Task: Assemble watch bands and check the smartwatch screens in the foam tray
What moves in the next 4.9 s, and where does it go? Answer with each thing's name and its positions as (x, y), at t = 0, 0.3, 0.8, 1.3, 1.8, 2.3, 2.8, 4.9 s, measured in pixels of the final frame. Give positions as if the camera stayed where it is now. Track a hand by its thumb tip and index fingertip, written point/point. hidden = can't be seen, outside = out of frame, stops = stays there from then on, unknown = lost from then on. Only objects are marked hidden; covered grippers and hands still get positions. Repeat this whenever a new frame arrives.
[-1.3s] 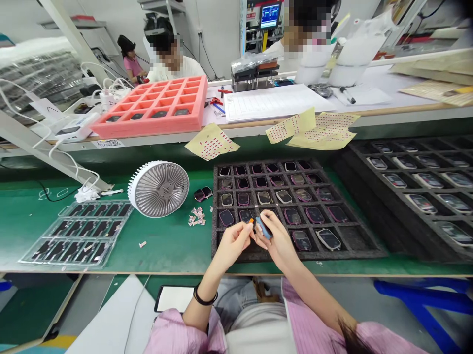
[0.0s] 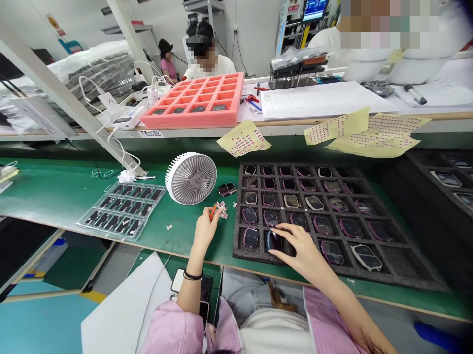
orange stylus: (214, 211) (217, 220) (253, 228) (267, 231) (255, 223) (212, 230) (219, 223) (404, 198)
purple smartwatch: (251, 238) (251, 238) (266, 227) (274, 226) (268, 229) (265, 229) (255, 239) hidden
black foam tray of lit-screen watches: (451, 192) (451, 192) (451, 192) (451, 192) (451, 192) hidden hidden outside
left hand: (218, 210)/(216, 215) (222, 216)/(226, 220) (250, 229)/(254, 242) (263, 232)/(264, 247) (257, 226)/(257, 243) (219, 225)/(218, 239) (223, 225)/(222, 222) (468, 190)/(436, 193)
right hand: (271, 246)/(270, 234) (245, 237)/(250, 235) (264, 219)/(262, 218) (269, 213)/(270, 218) (263, 217)/(262, 223) (258, 227)/(258, 223) (283, 266)/(287, 256) unknown

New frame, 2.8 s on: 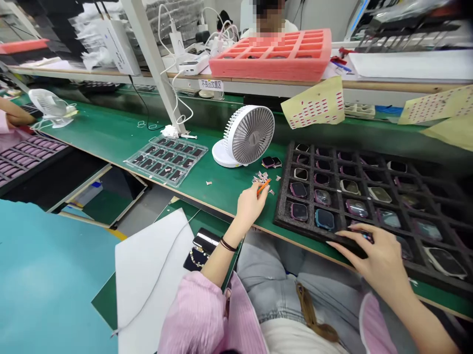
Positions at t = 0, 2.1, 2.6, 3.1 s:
orange stylus: (262, 188) outside (468, 233) (284, 209)
black foam tray of lit-screen watches: hidden outside hidden (450, 278)
left hand: (267, 189)/(264, 188) outside outside (318, 204)/(301, 195)

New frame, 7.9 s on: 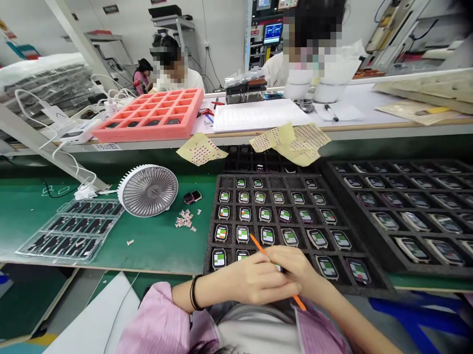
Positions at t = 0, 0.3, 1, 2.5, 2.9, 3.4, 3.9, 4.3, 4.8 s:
orange stylus: (277, 271) (323, 243) (263, 187) (274, 178) (273, 181) (273, 181) (276, 179) (270, 180) (270, 181)
left hand: (287, 290)/(296, 287) (216, 214)/(212, 204) (203, 221)/(201, 214) (241, 177)/(243, 177) (245, 181)/(245, 177) (242, 179)/(245, 177) (244, 193)/(246, 172) (245, 187)/(244, 175) (243, 182)/(245, 176)
right hand: (270, 264)/(261, 263) (310, 235)/(301, 232) (254, 190)/(250, 186) (260, 177)/(255, 178) (259, 184)/(254, 178) (259, 184)/(256, 179) (262, 192)/(258, 175) (257, 192)/(255, 177) (257, 185)/(255, 177)

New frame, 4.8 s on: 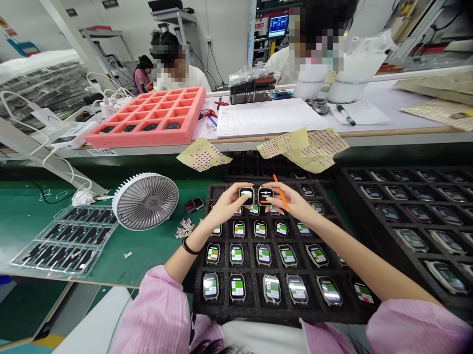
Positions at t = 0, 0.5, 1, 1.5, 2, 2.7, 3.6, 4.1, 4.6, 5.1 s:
left hand: (250, 195)/(252, 187) (248, 192)/(252, 186) (247, 191)/(253, 190) (250, 195)/(252, 188) (253, 197)/(255, 193) (252, 197)/(254, 188) (250, 193)/(254, 194) (256, 204)/(255, 194) (253, 200)/(256, 190) (253, 206)/(255, 186)

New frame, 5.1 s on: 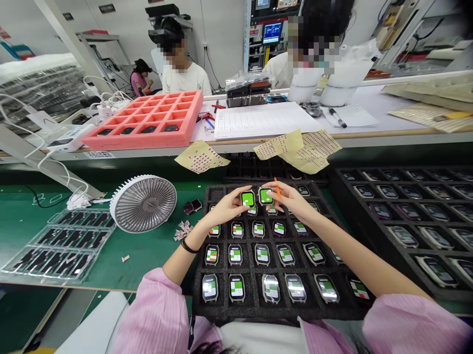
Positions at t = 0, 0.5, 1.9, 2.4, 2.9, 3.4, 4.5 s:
orange stylus: (278, 189) (278, 191) (269, 198) (268, 200) (332, 211) (331, 213) (317, 189)
silver smartwatch: (248, 199) (247, 199) (253, 207) (252, 212) (250, 210) (252, 211) (220, 191)
silver smartwatch: (266, 196) (267, 195) (261, 206) (261, 209) (260, 207) (261, 209) (223, 191)
left hand: (251, 206)/(252, 187) (249, 199)/(252, 189) (255, 216)/(261, 197) (258, 219)/(263, 199) (257, 219)/(261, 196) (257, 220)/(260, 197) (221, 198)/(219, 188)
right hand: (267, 193)/(263, 189) (263, 201)/(263, 189) (260, 210)/(252, 198) (254, 215)/(251, 197) (316, 208)/(289, 213) (309, 208)/(283, 213) (302, 182)/(297, 186)

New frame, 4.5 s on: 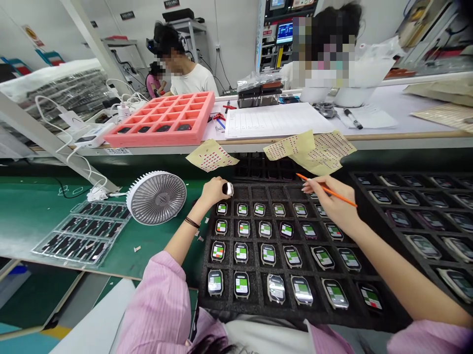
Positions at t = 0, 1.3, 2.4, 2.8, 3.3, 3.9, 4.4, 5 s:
orange stylus: (327, 191) (329, 183) (309, 190) (303, 195) (301, 202) (302, 202) (307, 203) (349, 198)
silver smartwatch: (222, 208) (222, 207) (258, 187) (268, 196) (267, 200) (268, 201) (273, 195) (287, 183)
silver smartwatch: hidden (314, 187) (290, 195) (286, 201) (281, 205) (283, 205) (289, 205) (323, 203)
left hand: (229, 197)/(227, 186) (219, 214)/(223, 204) (249, 188)/(263, 189) (263, 202)/(264, 190) (261, 195)/(264, 191) (264, 198)/(266, 191) (270, 212)/(266, 186) (260, 222)/(259, 183)
right hand: (312, 182)/(306, 187) (315, 180)/(310, 183) (291, 187)/(285, 188) (288, 197)/(281, 193) (283, 205)/(277, 198) (283, 204)/(277, 198) (289, 216)/(284, 198) (327, 229)/(321, 196)

